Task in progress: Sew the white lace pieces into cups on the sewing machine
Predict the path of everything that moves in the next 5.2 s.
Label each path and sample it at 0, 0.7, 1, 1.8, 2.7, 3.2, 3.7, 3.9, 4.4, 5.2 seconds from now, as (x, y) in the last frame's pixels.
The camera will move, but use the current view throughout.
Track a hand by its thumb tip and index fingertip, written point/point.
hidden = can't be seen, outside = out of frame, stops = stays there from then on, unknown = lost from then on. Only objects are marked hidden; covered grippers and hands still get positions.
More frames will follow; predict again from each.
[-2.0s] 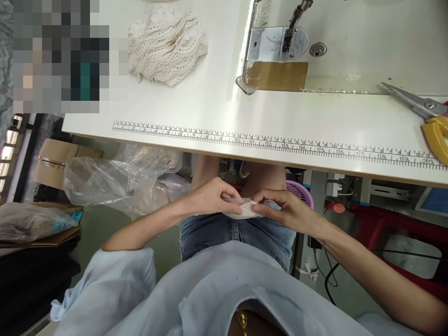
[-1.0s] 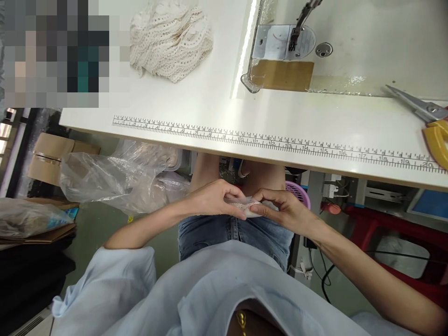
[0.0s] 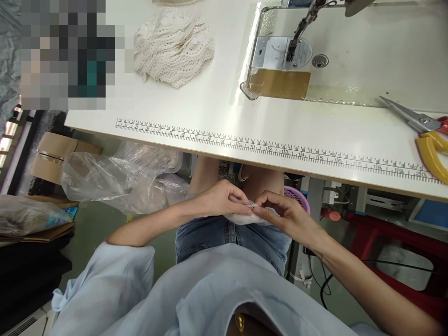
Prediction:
white lace piece with red threads: (245, 216) (242, 214) (247, 200) (251, 201) (225, 183) (222, 177) (249, 203) (249, 203) (232, 212) (251, 214)
white floral lace and mesh piece: (245, 217) (242, 216) (239, 191) (252, 200) (315, 136) (384, 67) stops
left hand: (256, 214)/(251, 210) (253, 210)/(250, 209) (242, 209)/(248, 210) (244, 203)/(247, 203) (233, 181)/(226, 181) (249, 214)/(253, 200) (248, 201)/(241, 201) (248, 204)/(242, 202) (253, 209)/(248, 209) (264, 215)/(258, 214)
right hand: (254, 209)/(255, 212) (257, 218)/(257, 216) (260, 211)/(261, 211) (259, 207)/(264, 207) unknown

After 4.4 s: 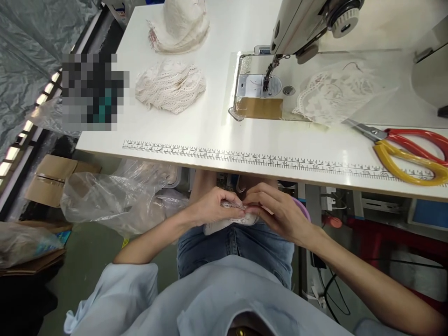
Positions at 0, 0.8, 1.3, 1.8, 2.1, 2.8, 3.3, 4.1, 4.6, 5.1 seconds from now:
white lace piece with red threads: (231, 219) (248, 220) (248, 220) (251, 221) (253, 214) (249, 217) (253, 214) (256, 215) (248, 212) (251, 211)
left hand: (249, 215)/(245, 215) (260, 220)/(255, 220) (251, 219)/(254, 221) (253, 217)/(257, 223) (257, 212)/(258, 214) (262, 222)/(257, 222) (268, 222)/(262, 222) (273, 217)/(262, 220) (258, 211)/(259, 201) (254, 207)/(251, 210)
right hand: (249, 206)/(244, 205) (284, 205)/(283, 208) (262, 210)/(263, 215) (292, 210)/(289, 218) (268, 218)/(266, 215) (290, 206)/(288, 210) (269, 215)/(266, 213) (292, 218)/(285, 212) (261, 214)/(263, 218) (258, 213)/(264, 213)

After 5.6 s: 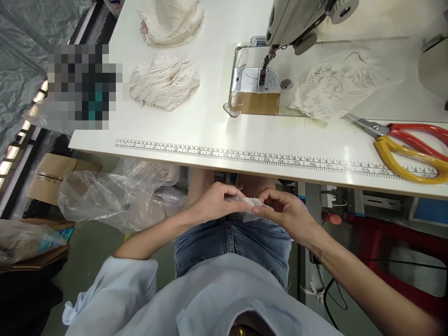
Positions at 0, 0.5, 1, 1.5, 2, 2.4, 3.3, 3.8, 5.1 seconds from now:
white lace piece with red threads: (248, 205) (249, 207) (248, 207) (250, 207) (255, 200) (226, 194) (226, 109) (240, 106) (246, 97)
left hand: (254, 206)/(249, 205) (255, 205)/(252, 207) (247, 200)/(245, 200) (252, 201)/(250, 202) (255, 192)/(250, 194) (234, 165)/(230, 173) (262, 86)/(256, 92) (258, 88)/(251, 93) (256, 81)/(250, 90)
right hand: (252, 211)/(260, 209) (253, 208)/(255, 211) (268, 204)/(264, 213) (261, 215)/(255, 208) (256, 192)/(262, 200) (239, 178)/(249, 194) (282, 99)/(261, 99) (274, 99)/(258, 96) (270, 101)/(263, 90)

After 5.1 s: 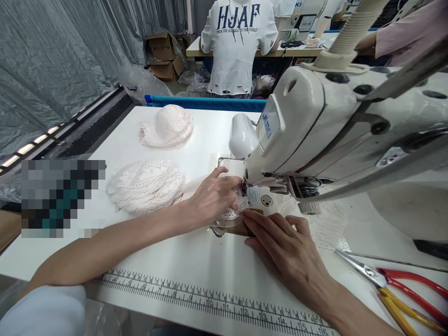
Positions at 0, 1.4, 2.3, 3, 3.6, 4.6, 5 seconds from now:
white lace piece with red threads: (228, 215) (206, 229) outside outside outside outside outside
white floral lace and mesh piece: (323, 222) (302, 211) hidden outside outside outside outside
left hand: (237, 198)/(231, 202) (230, 201)/(225, 205) outside outside outside outside outside
right hand: (252, 232)/(244, 217) (335, 189)/(335, 189) unknown

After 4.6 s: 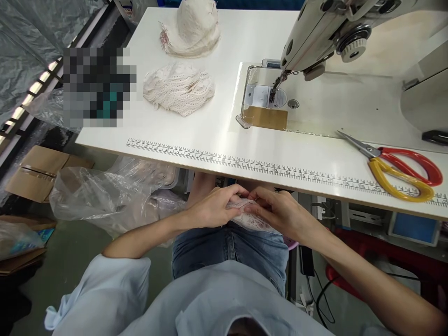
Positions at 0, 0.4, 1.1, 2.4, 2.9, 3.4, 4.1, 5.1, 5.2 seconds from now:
white lace piece with red threads: (246, 213) (251, 203) (246, 217) (242, 219) (242, 220) (242, 217) (240, 218) (243, 222) (243, 222)
white floral lace and mesh piece: (251, 217) (252, 207) (248, 219) (242, 220) (242, 221) (242, 219) (240, 220) (243, 224) (243, 224)
left hand: (244, 210)/(251, 196) (245, 206)/(240, 207) (248, 226)/(245, 216) (237, 214)/(240, 221) (238, 220)/(239, 223) (243, 220)/(243, 219) (242, 221)/(241, 220) (247, 223)/(233, 224) (247, 223)/(233, 224)
right hand: (248, 205)/(252, 207) (255, 203)/(265, 210) (247, 218)/(256, 224) (251, 219)/(252, 221) (251, 215)/(253, 220) (249, 220)/(250, 218) (249, 221)/(248, 220) (250, 224)/(251, 225) (250, 224)/(251, 225)

